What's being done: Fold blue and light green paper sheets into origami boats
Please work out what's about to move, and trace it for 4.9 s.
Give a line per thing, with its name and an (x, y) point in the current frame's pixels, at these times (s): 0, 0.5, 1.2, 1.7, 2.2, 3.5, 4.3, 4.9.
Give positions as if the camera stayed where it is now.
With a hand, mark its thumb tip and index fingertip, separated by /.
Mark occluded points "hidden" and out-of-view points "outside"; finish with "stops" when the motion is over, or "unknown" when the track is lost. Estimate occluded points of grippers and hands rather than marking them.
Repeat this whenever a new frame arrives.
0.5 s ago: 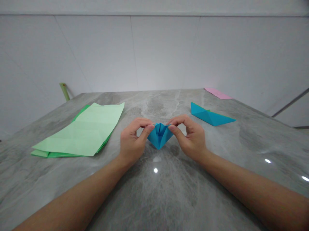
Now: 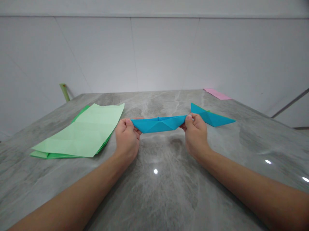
blue origami paper boat: (159, 124) (160, 147) (166, 138) (160, 127) (162, 129) (158, 129) (157, 132) (161, 134)
left hand: (131, 115)/(133, 121) (159, 125)/(167, 136) (170, 149)/(172, 141) (163, 120)/(167, 132) (166, 126)/(163, 134) (156, 118)/(153, 129) (153, 116)/(153, 127) (165, 122)/(162, 130)
right hand: (187, 114)/(186, 118) (177, 121)/(178, 122) (181, 114)/(183, 113) (163, 120)/(165, 124) (167, 117)/(166, 122) (157, 132)/(165, 139) (156, 135)/(166, 151) (162, 127)/(168, 138)

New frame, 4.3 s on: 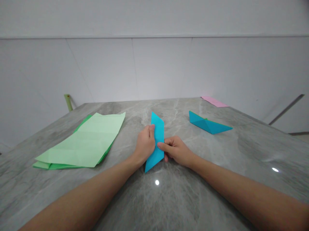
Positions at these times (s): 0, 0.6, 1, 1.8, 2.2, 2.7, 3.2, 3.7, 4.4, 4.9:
blue origami paper boat: (157, 141) (161, 142) (162, 146) (162, 158) (159, 154) (160, 145) (159, 140) (159, 137) (155, 131) (154, 129)
left hand: (153, 125)/(153, 136) (164, 131)/(162, 139) (168, 138)/(166, 143) (171, 140)/(159, 150) (166, 135)/(160, 147) (163, 131)/(159, 145) (159, 126)/(159, 141) (158, 127)/(154, 141) (153, 126)/(146, 141) (152, 124)/(147, 139)
right hand: (157, 144)/(166, 160) (162, 136)/(168, 146) (166, 131)/(172, 144) (172, 124)/(182, 137) (168, 126)/(176, 140) (167, 126)/(171, 141) (163, 133)/(167, 147) (161, 135)/(168, 148) (159, 142)/(170, 151) (158, 142)/(167, 150)

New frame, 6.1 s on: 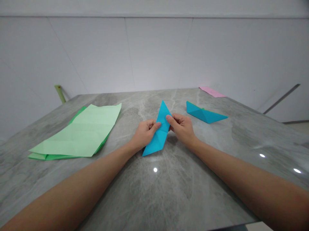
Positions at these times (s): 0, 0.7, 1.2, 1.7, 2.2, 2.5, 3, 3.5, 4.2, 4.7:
blue origami paper boat: (159, 130) (159, 147) (158, 144) (151, 134) (140, 119) (150, 120) (153, 117) (153, 115) (193, 113) (166, 119)
blue origami boat with green inside: (205, 115) (205, 115) (205, 115) (205, 115) (205, 115) (205, 115) (205, 115) (205, 115) (207, 120) (170, 128)
left hand: (162, 123)/(156, 131) (168, 131)/(161, 139) (159, 121)/(158, 132) (146, 114)/(144, 126) (130, 112)/(132, 118) (147, 114)/(143, 115) (149, 113)/(144, 111) (153, 115)/(148, 113) (153, 117)/(151, 111) (153, 116)/(155, 115)
right hand: (166, 116)/(171, 128) (169, 114)/(171, 125) (159, 119)/(164, 129) (149, 135)/(158, 138) (158, 133)/(157, 127) (156, 135)/(152, 119) (158, 124)/(158, 114) (157, 123)/(158, 120) (193, 109)/(195, 110) (168, 116)/(167, 122)

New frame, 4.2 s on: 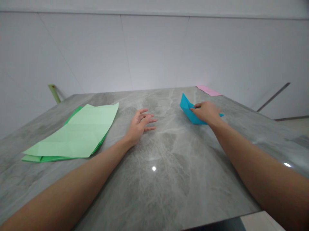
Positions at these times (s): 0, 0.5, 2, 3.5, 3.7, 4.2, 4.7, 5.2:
blue origami paper boat: (190, 112) (164, 118) (163, 125) (165, 130) (165, 130) (167, 130) (168, 130) (169, 132)
blue origami boat with green inside: (203, 118) (167, 127) (148, 130) (150, 131) (150, 131) (151, 132) (153, 132) (153, 133)
left hand: (151, 116)/(148, 111) (151, 115)/(153, 114) (142, 112)/(150, 114) (145, 113)/(150, 113) (145, 113)/(150, 113) (146, 113)/(151, 113) stops
right hand: (190, 108)/(192, 109) (166, 115)/(165, 121) (160, 121)/(163, 125) (159, 126)/(158, 127) (159, 126)/(158, 126) (159, 126)/(158, 126) (158, 127)/(158, 126) (160, 124)/(159, 126)

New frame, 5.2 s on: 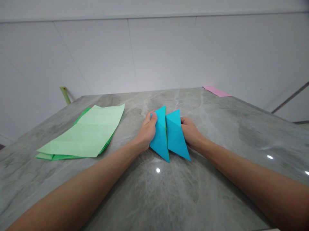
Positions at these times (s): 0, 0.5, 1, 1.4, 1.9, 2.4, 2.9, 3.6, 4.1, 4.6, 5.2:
blue origami paper boat: (176, 135) (176, 139) (175, 138) (175, 140) (161, 133) (156, 117) (159, 116) (160, 114) (162, 114) (162, 114) (161, 119)
blue origami boat with green inside: (160, 135) (159, 138) (159, 138) (162, 140) (158, 131) (155, 123) (159, 123) (160, 121) (161, 119) (163, 119) (160, 123)
left hand: (154, 114)/(159, 114) (155, 116)/(161, 118) (155, 117)/(162, 119) (158, 117)/(164, 119) unknown
right hand: (166, 126)/(165, 127) (167, 128)/(165, 130) (171, 128)/(170, 130) (167, 130)/(165, 132) (161, 132)/(158, 124) (172, 125)/(166, 124) (174, 123)/(169, 123) (173, 122)/(170, 121) (167, 126)/(164, 125) (168, 126)/(166, 122) (168, 125)/(171, 127)

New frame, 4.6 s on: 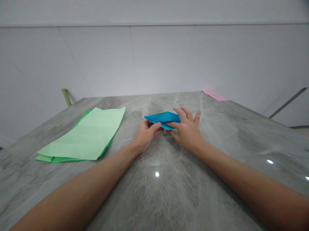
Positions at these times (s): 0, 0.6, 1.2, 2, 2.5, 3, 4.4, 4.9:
blue origami paper boat: (163, 117) (162, 123) (197, 106) (195, 110) (201, 110) stops
blue origami boat with green inside: (163, 122) (160, 127) (196, 109) (195, 112) (201, 113) stops
left hand: (161, 123)/(159, 119) (162, 123)/(161, 123) (159, 122)/(158, 118) (159, 126)/(160, 121) (114, 131)/(103, 126) (118, 127)/(109, 127) stops
right hand: (168, 129)/(166, 125) (169, 128)/(171, 130) (203, 109)/(199, 109) (201, 112)/(201, 106) (178, 123)/(173, 119) (174, 128)/(169, 127) stops

